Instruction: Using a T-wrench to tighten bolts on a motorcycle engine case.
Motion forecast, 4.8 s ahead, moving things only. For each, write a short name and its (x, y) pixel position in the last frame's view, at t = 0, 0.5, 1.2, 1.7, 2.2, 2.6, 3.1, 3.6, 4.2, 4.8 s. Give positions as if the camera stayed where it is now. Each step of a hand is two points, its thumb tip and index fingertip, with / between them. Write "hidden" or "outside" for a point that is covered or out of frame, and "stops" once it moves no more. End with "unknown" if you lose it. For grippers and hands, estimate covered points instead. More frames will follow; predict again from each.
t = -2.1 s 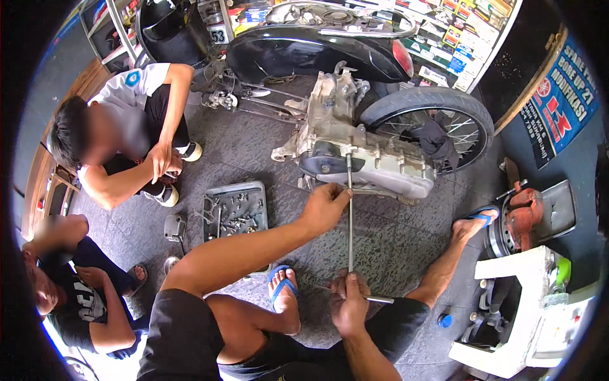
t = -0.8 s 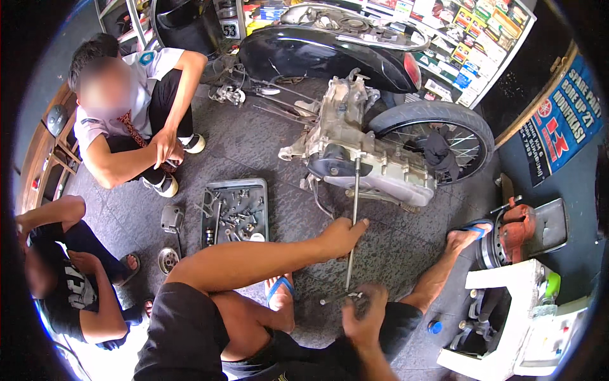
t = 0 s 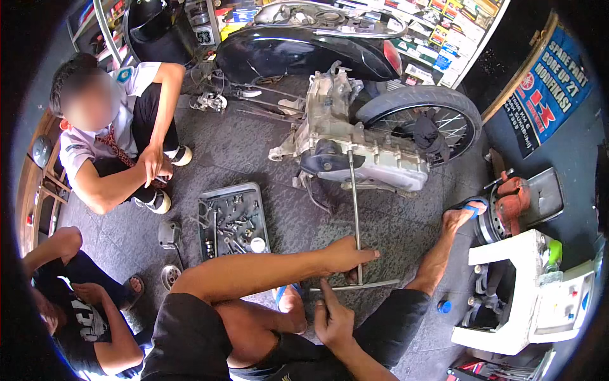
left hand: (379, 251)/(368, 261) (372, 245)/(358, 261) (377, 238)/(361, 255) (370, 240)/(355, 256) (372, 239)/(356, 255) (370, 236)/(355, 252) (373, 230)/(357, 247) (372, 228)/(356, 243) (370, 224)/(355, 240) (368, 220)/(354, 235)
right hand: (322, 301)/(328, 278) (374, 290)/(373, 274) (358, 283)/(342, 279) (363, 282)/(352, 279) (355, 282)/(344, 288) (354, 282)/(342, 288) (358, 276)/(352, 288) (358, 275)/(343, 285) (367, 277)/(351, 283) (367, 269)/(346, 274)

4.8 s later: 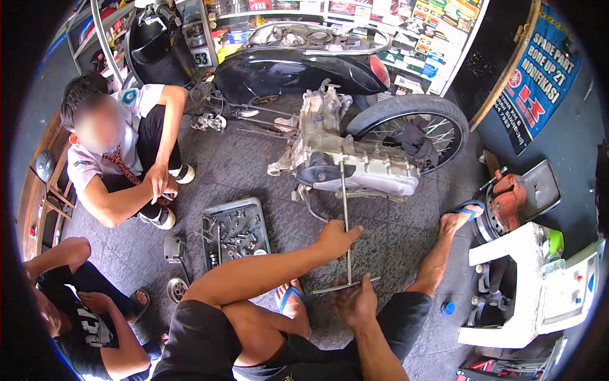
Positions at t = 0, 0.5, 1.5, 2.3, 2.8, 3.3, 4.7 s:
left hand: (363, 225)/(351, 241) (364, 219)/(352, 235) (363, 216)/(350, 235) (366, 212)/(353, 233) (370, 227)/(357, 243) (371, 245)/(362, 259) (367, 225)/(359, 238)
right hand: (366, 272)/(345, 279) (359, 268)/(356, 252) (364, 270)/(360, 262) (374, 268)/(364, 269) (352, 266)/(358, 255) (356, 286)/(361, 277) (353, 297)/(354, 297)

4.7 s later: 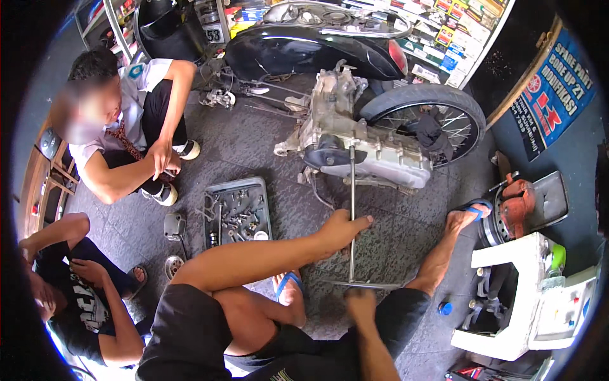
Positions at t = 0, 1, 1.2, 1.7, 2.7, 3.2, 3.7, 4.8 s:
steel T-handle socket wrench: (353, 217) (346, 216) (347, 217) (331, 233) (311, 214) (315, 214) (310, 214) (319, 212)
small bolt with metal clip: hidden hidden hidden (311, 167) (356, 282) stops
left hand: (372, 215)/(361, 228) (355, 165)/(343, 146) (353, 160)/(343, 146) (323, 174)/(313, 164) (320, 217)/(321, 232) (322, 260)/(306, 266) (320, 256)/(311, 265) (331, 232)/(324, 244)
right hand: (350, 288)/(351, 287) (338, 241)/(337, 246) (340, 238)/(336, 245) (332, 251)/(332, 259) (285, 263)/(283, 266) (303, 282)/(289, 277) (306, 293)/(317, 270) (289, 297)/(291, 272)

